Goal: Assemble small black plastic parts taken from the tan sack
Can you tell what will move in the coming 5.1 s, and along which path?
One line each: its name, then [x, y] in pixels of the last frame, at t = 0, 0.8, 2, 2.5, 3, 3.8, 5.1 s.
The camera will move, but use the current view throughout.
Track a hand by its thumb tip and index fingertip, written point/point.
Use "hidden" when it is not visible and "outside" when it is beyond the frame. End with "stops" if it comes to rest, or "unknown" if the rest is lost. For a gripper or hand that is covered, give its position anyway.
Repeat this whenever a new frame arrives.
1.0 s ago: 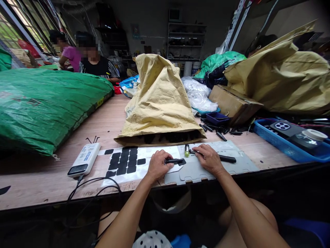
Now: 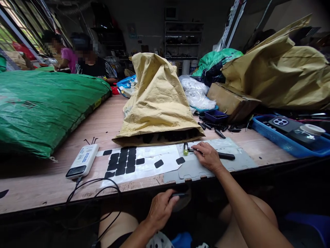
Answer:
small mallet with black handle and yellow tip: [211, 154] [211, 153] [208, 158] [204, 162] [209, 154] stops
small black plastic part: hidden hidden [175, 159] [175, 157] [174, 160] [181, 170] hidden
left hand: [177, 197]/[178, 199] [150, 141]/[147, 140] [174, 161]/[174, 158] [174, 161]/[174, 158] [170, 164]/[173, 158] [178, 174]/[181, 172] unknown
right hand: [196, 151]/[192, 148] [196, 151]/[192, 149] [194, 149]/[188, 144] [189, 155]/[182, 151] [194, 148]/[189, 145] [194, 151]/[191, 148] [194, 151]/[191, 148]

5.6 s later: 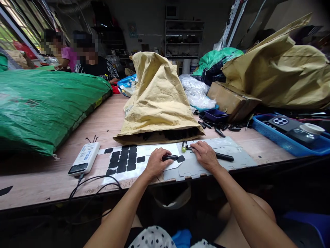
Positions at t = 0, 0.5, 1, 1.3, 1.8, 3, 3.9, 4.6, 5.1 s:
small mallet with black handle and yellow tip: [209, 153] [204, 162] [199, 165] [209, 153] [207, 151] stops
left hand: [172, 160]/[172, 156] [172, 160]/[172, 157] [173, 161]/[171, 158] [171, 160]/[172, 157] [171, 158]/[171, 157] stops
right hand: [194, 149]/[190, 146] [190, 156]/[181, 150] [184, 158]/[176, 153] [193, 147]/[188, 144] [192, 148]/[188, 146] [193, 147]/[190, 145] [191, 146]/[190, 146] stops

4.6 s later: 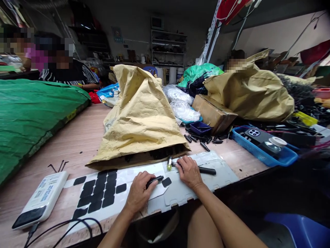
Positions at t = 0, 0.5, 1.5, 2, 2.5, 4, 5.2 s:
small mallet with black handle and yellow tip: [193, 167] [193, 166] [193, 167] [194, 168] [194, 168] [193, 168] [190, 186]
small black plastic part: [155, 180] [155, 179] [157, 181] [158, 222] hidden hidden hidden
left hand: [157, 180]/[157, 180] [156, 180]/[156, 179] [157, 185]/[158, 183] [160, 230]/[161, 230] [166, 229]/[168, 229] [159, 183]/[158, 180] [161, 185]/[159, 179]
right hand: [177, 164]/[178, 164] [177, 164]/[178, 163] [177, 164]/[178, 163] [177, 164]/[179, 164] [177, 164]/[179, 164] [177, 166]/[178, 164] [170, 177]/[165, 172]

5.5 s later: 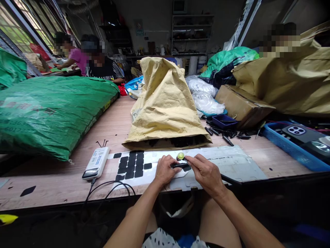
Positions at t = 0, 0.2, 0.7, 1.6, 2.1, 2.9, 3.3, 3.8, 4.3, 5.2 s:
small mallet with black handle and yellow tip: [210, 171] [209, 174] [219, 169] [222, 160] stops
right hand: [191, 163]/[185, 158] [189, 166]/[183, 161] [200, 159]/[195, 153] [206, 158]/[204, 154] [181, 169]/[180, 163] [182, 165]/[183, 164] [182, 165]/[183, 165] [182, 168]/[183, 166] [184, 167]/[183, 166] [204, 155]/[206, 157]

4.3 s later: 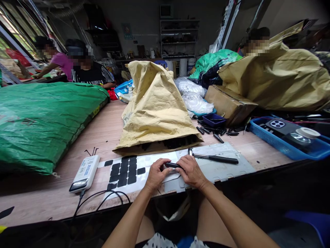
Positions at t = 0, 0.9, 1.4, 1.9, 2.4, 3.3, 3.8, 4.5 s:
left hand: [171, 169]/[171, 161] [172, 168]/[171, 164] [172, 168]/[172, 165] [169, 164]/[169, 165] [170, 166]/[171, 164] [167, 163]/[171, 164] [169, 164]/[171, 166] [175, 173]/[174, 168]
right hand: [177, 168]/[176, 167] [196, 154]/[199, 156] [188, 162]/[187, 155] [170, 169]/[169, 165] [170, 164]/[172, 163] [193, 148]/[194, 155] [202, 150]/[203, 153] [202, 150]/[203, 152]

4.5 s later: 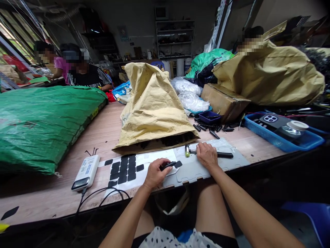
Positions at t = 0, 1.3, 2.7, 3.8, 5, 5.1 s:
small mallet with black handle and yellow tip: [210, 153] [210, 153] [208, 160] [211, 163] [211, 157] [211, 157]
right hand: [198, 146]/[199, 149] [198, 146]/[199, 149] [191, 154]/[190, 153] [195, 155]/[192, 152] [175, 166]/[176, 166] [174, 166]/[176, 167]

